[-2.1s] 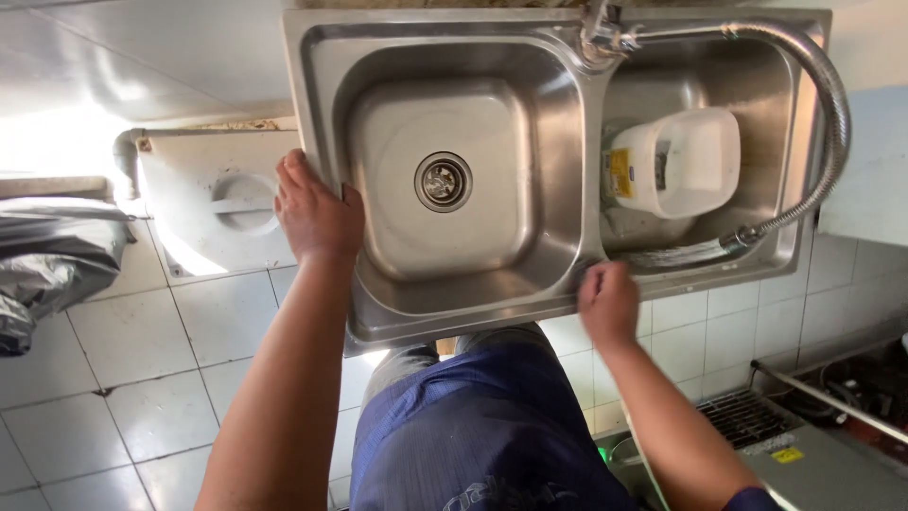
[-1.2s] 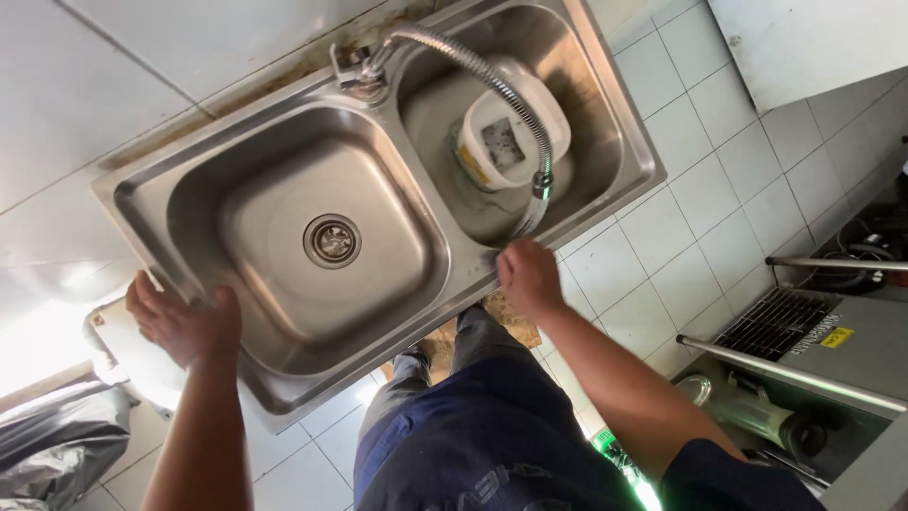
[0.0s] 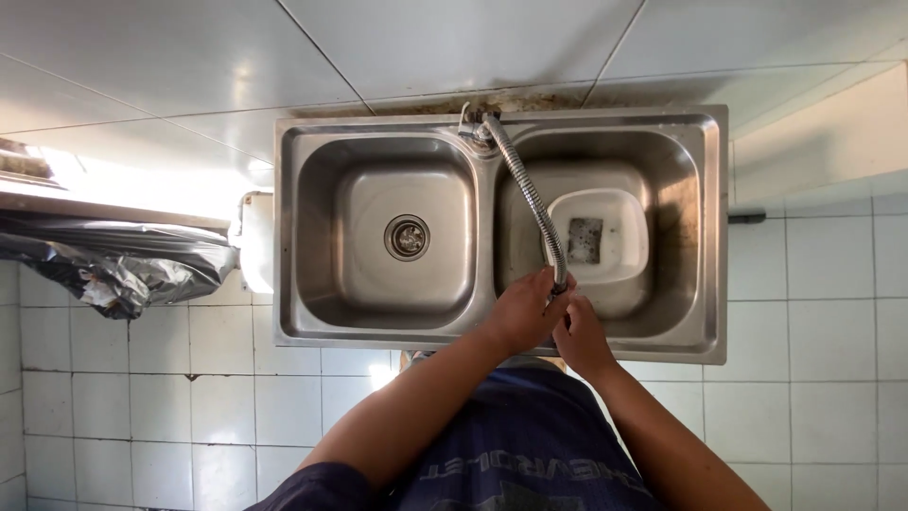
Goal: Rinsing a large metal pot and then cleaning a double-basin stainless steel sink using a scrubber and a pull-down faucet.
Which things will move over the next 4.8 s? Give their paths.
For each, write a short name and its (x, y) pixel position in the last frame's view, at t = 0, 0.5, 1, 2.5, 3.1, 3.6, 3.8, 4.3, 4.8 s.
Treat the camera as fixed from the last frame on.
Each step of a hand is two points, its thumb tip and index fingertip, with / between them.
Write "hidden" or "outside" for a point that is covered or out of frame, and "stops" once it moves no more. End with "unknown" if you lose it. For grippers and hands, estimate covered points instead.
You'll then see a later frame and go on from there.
flexible chrome faucet hose: (528, 192) (477, 202) (438, 208) (465, 168) (465, 161) (432, 190) (423, 175) (394, 150) (399, 163)
left hand: (571, 293)/(564, 273) (462, 291)/(461, 267) (412, 297)/(411, 276) (473, 259)/(464, 251) (477, 240)/(476, 226) (427, 285)/(428, 268) (405, 263)/(402, 247) (337, 197)/(339, 182) (356, 231)/(339, 207)
right hand: (561, 310)/(557, 307) (499, 314)/(510, 304) (506, 311)/(517, 299) (517, 307)/(523, 298) (518, 309)/(522, 300) (518, 307)/(522, 298) (518, 307)/(523, 298) (509, 315)/(529, 295) (509, 296)/(508, 288)

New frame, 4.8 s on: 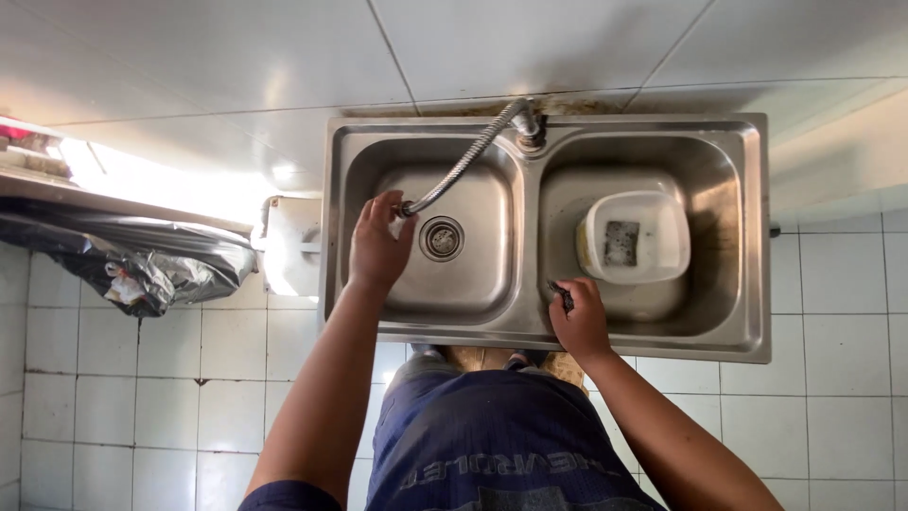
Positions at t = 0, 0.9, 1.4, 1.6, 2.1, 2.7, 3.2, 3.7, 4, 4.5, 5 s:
flexible chrome faucet hose: (472, 153) (520, 173) stops
steel wool scrubber: (563, 297) (383, 227) (485, 128) (496, 130) (464, 127) (452, 119) (417, 120) (333, 127) (393, 121) (464, 137) (485, 142)
left hand: (414, 223)/(401, 198) (370, 265)/(369, 260) (370, 266)/(365, 262) stops
right hand: (557, 292)/(556, 285) (388, 221)/(387, 217) (491, 149)/(503, 124) (504, 144)/(509, 130) (472, 144)/(477, 122) (455, 139)/(458, 122) (424, 138)/(422, 115) (345, 145)/(338, 115) (408, 142)/(407, 114) (474, 158)/(476, 141) (496, 165)/(498, 146)

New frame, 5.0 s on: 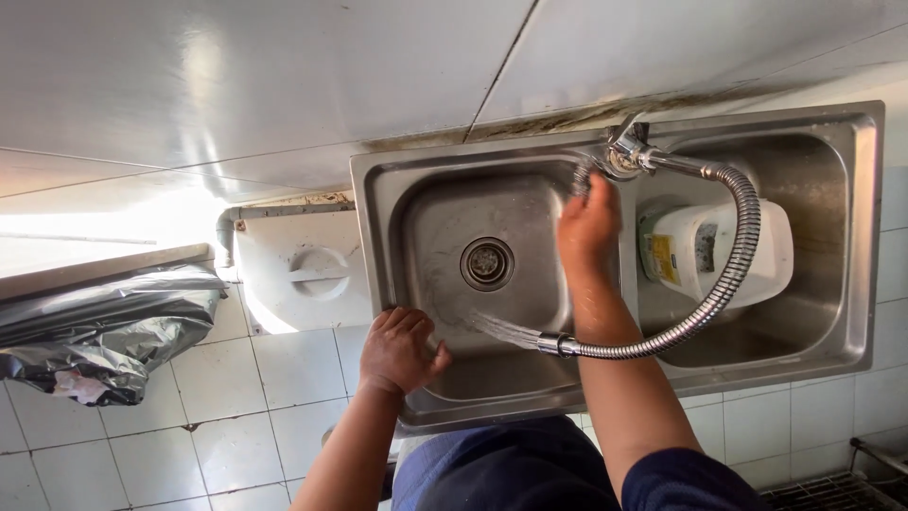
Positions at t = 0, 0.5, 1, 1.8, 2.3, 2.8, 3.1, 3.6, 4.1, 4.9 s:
steel wool scrubber: (582, 177) (408, 185) (380, 197) (487, 310) (438, 276) stops
left hand: (446, 344)/(430, 335) (442, 342)/(426, 339) (441, 341)/(424, 341) (441, 340)/(425, 341) (440, 338)/(427, 339) (439, 338)/(426, 339) (439, 338)/(426, 338) (440, 336)/(426, 337) (437, 335)/(421, 340) (429, 327)/(424, 331)
right hand: (581, 194)/(585, 172) (414, 203)/(403, 176) (385, 221)/(378, 197) (484, 317)/(482, 304) (499, 311)/(493, 327) (606, 176)/(605, 148) (610, 214)/(604, 205) (502, 289)/(499, 307) (503, 168)/(488, 150) (470, 319)/(473, 336)

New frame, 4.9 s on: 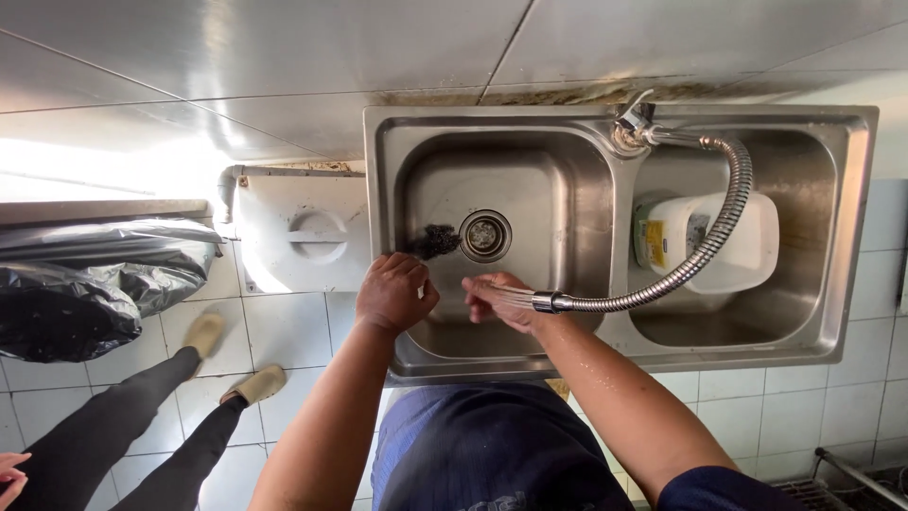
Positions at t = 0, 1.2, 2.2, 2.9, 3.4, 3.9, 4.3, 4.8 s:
flexible chrome faucet hose: (717, 234) (708, 245) (697, 250) (650, 222) (683, 257) stops
steel wool scrubber: (437, 240) (437, 240) (437, 240) (437, 240) (437, 240) (485, 253) (515, 260) hidden
left hand: (427, 281)/(421, 285) (427, 282)/(426, 282) (430, 278)/(429, 279) (422, 261)/(421, 226) (423, 254)/(420, 244) stops
right hand: (467, 279)/(468, 296) (544, 324)/(528, 307) (510, 309)/(497, 288) (464, 265)/(459, 262) (465, 286)/(466, 309) (421, 263)/(426, 253) (516, 251)/(524, 250) (433, 309)/(440, 306)

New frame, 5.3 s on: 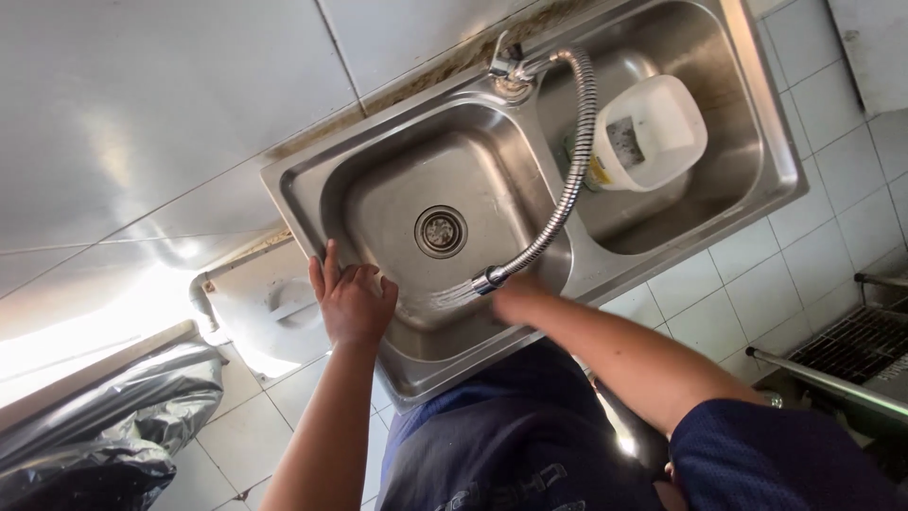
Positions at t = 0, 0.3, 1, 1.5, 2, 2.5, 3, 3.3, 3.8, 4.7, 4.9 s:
flexible chrome faucet hose: (575, 177) (575, 177) (575, 177) (572, 127) (566, 140) (587, 146) (580, 160) (573, 160) (612, 135) (678, 69) (663, 87)
steel wool scrubber: hidden hidden (625, 219) (733, 154) (714, 177) (689, 198) (459, 239) (458, 252) (690, 192) (815, 133) (819, 128)
white plastic tub with yellow label: (643, 135) (643, 135) (643, 135) (652, 134) (643, 147) (585, 160) (389, 200) (406, 218) (427, 216) stops
left hand: (384, 281)/(378, 271) (384, 280)/(377, 271) (370, 287)/(372, 272) (538, 264)/(524, 244) (538, 255)/(525, 251) (538, 263)/(525, 257) (534, 275)/(514, 266) (535, 277)/(516, 268) (656, 223)/(640, 222) (726, 78)/(720, 78) (711, 108)/(705, 107)
right hand: (498, 308)/(507, 309) (519, 312)/(530, 312) (623, 215)/(634, 222) (736, 126)/(737, 137) (710, 146)/(704, 156) (664, 169)/(654, 182) (446, 213)/(456, 230) (449, 227)/(459, 243) (692, 152)/(669, 184) (815, 92)/(794, 118) (816, 101)/(807, 115)

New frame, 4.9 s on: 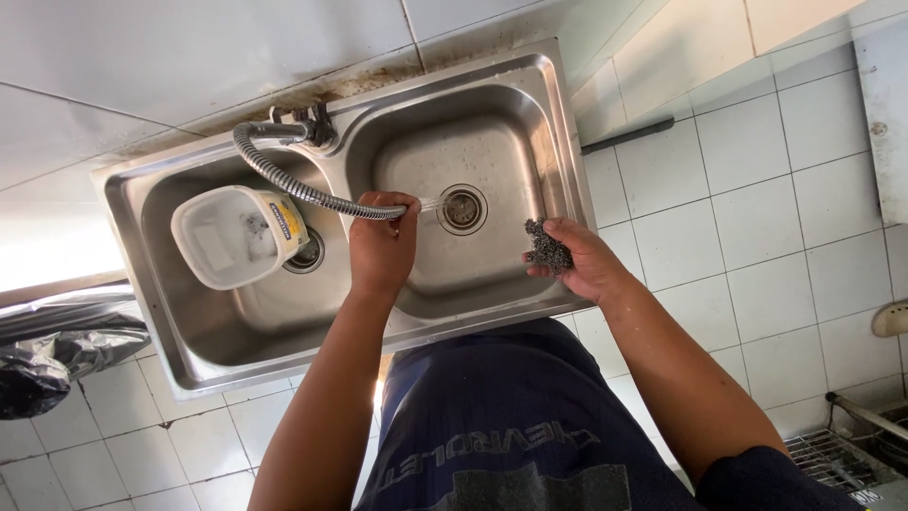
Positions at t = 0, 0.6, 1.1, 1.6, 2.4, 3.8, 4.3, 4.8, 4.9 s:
flexible chrome faucet hose: (294, 187) (321, 193) (323, 206) (309, 215) (331, 202) (327, 170) (329, 158) stops
steel wool scrubber: (548, 247) (541, 250) (511, 266) (490, 295) hidden hidden hidden hidden hidden
left hand: (415, 206)/(409, 205) (432, 245)/(430, 243) (442, 262)/(438, 257) (421, 282)/(418, 278) (395, 293)/(392, 285) (415, 302)/(413, 290) stops
right hand: (543, 220)/(543, 231) (537, 238)/(536, 233) (503, 273)/(501, 265) (501, 308)/(485, 287) (486, 318)/(490, 293) (490, 321)/(488, 326) (455, 340)/(456, 346) (470, 328)/(474, 344) (433, 326)/(439, 337)

